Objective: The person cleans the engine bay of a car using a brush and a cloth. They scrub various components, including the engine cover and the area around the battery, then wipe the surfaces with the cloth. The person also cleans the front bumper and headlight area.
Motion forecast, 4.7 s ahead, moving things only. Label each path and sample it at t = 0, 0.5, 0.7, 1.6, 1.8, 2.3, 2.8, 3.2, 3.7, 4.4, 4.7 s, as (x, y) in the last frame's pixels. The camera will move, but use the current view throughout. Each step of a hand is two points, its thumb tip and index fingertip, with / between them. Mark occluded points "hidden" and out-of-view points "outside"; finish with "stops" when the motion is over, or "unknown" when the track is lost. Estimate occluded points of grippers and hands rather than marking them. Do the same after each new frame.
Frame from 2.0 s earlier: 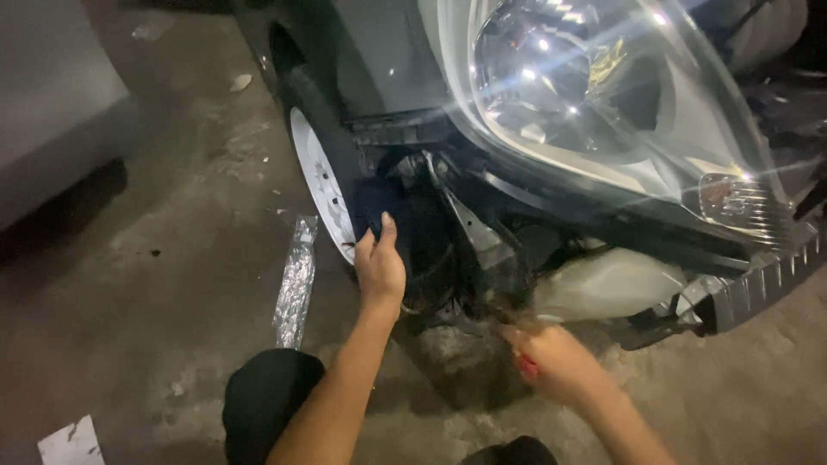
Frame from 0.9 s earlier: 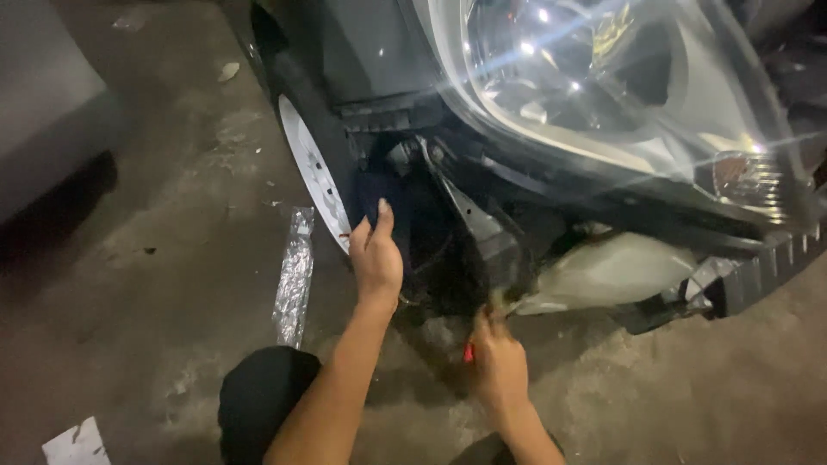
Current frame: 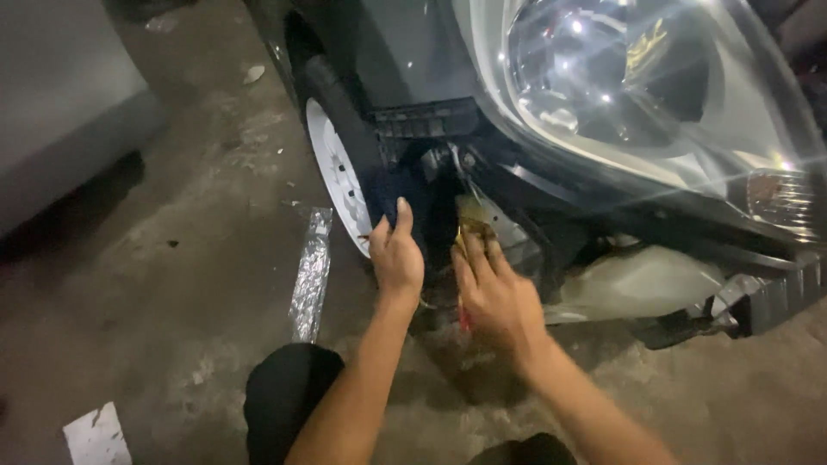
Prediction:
yellow brush with red-tipped handle: (465, 252) (445, 249) (443, 252) (523, 303) (504, 310) (503, 343) (486, 329) (476, 320) (476, 351) (486, 348) (481, 354)
left hand: (396, 200)/(400, 209) (390, 193)/(401, 204) (388, 196)/(403, 207) (388, 198)/(365, 193) (387, 203)/(373, 204) (388, 203)/(375, 199) (387, 203)/(397, 206) (389, 204)/(382, 209) (394, 204)/(404, 213) (386, 204)/(408, 226) (391, 198)/(413, 224)
right hand: (467, 278)/(455, 249) (455, 250)/(447, 227) (450, 254)/(441, 225) (513, 315)/(519, 286) (496, 339)/(505, 299) (493, 382)/(501, 335) (495, 373)/(483, 318) (473, 365)/(473, 333) (475, 373)/(479, 386) (481, 365)/(480, 377) (480, 376)/(481, 386)

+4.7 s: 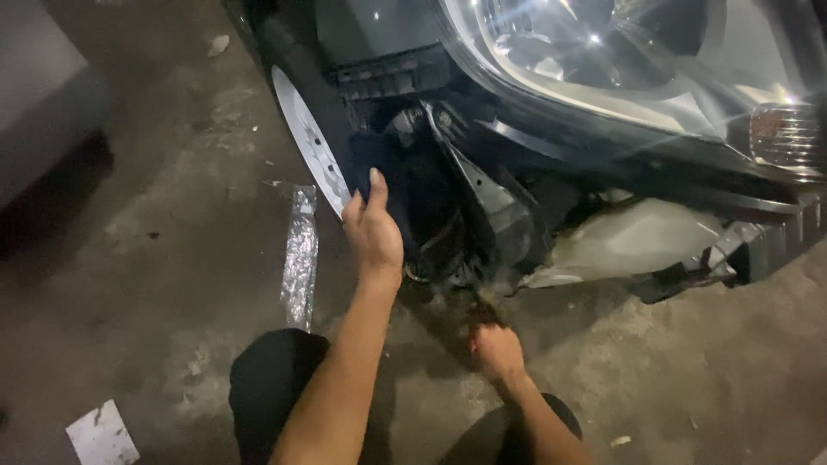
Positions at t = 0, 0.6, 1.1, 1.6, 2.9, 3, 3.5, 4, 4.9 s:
yellow brush with red-tipped handle: (478, 320) (438, 291) (450, 298) (490, 311) (465, 308) (482, 310) (516, 304) (489, 225) (523, 170)
dark navy cloth: (380, 167) (374, 161) (374, 164) (379, 161) (389, 150) (393, 155) (424, 175) (395, 185) (398, 161)
left hand: (368, 166)/(395, 194) (364, 182)/(385, 191) (371, 167)/(387, 171) (368, 174)/(392, 188) (397, 161)/(414, 167) (401, 168)/(414, 193) (425, 189)/(437, 226) (404, 195)/(419, 201) (413, 174)/(419, 171)
right hand: (478, 343)/(480, 352) (437, 301)/(441, 312) (448, 316)/(451, 327) (485, 330)/(484, 343) (453, 323)/(467, 340) (474, 319)/(481, 326) (496, 319)/(505, 288) (471, 229)/(474, 199) (529, 197)/(508, 147)

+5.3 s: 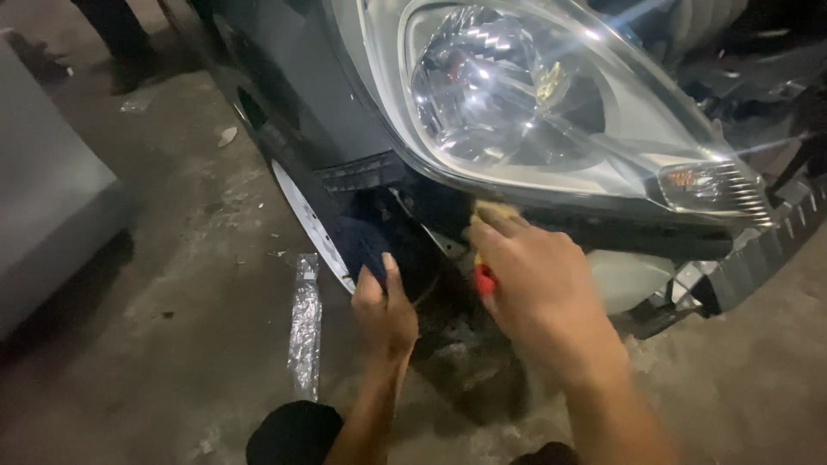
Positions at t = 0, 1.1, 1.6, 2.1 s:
yellow brush with red-tipped handle: (485, 248) (572, 316) (619, 297) (598, 291)
dark navy cloth: (364, 248) (438, 191) (335, 243) (366, 250)
left hand: (383, 261)/(399, 273) (448, 229)/(436, 188) (333, 254)/(334, 258) (373, 260)/(377, 251)
right hand: (488, 273)/(461, 228) (550, 339)/(554, 305) (596, 291)/(593, 266) (579, 315)/(599, 266)

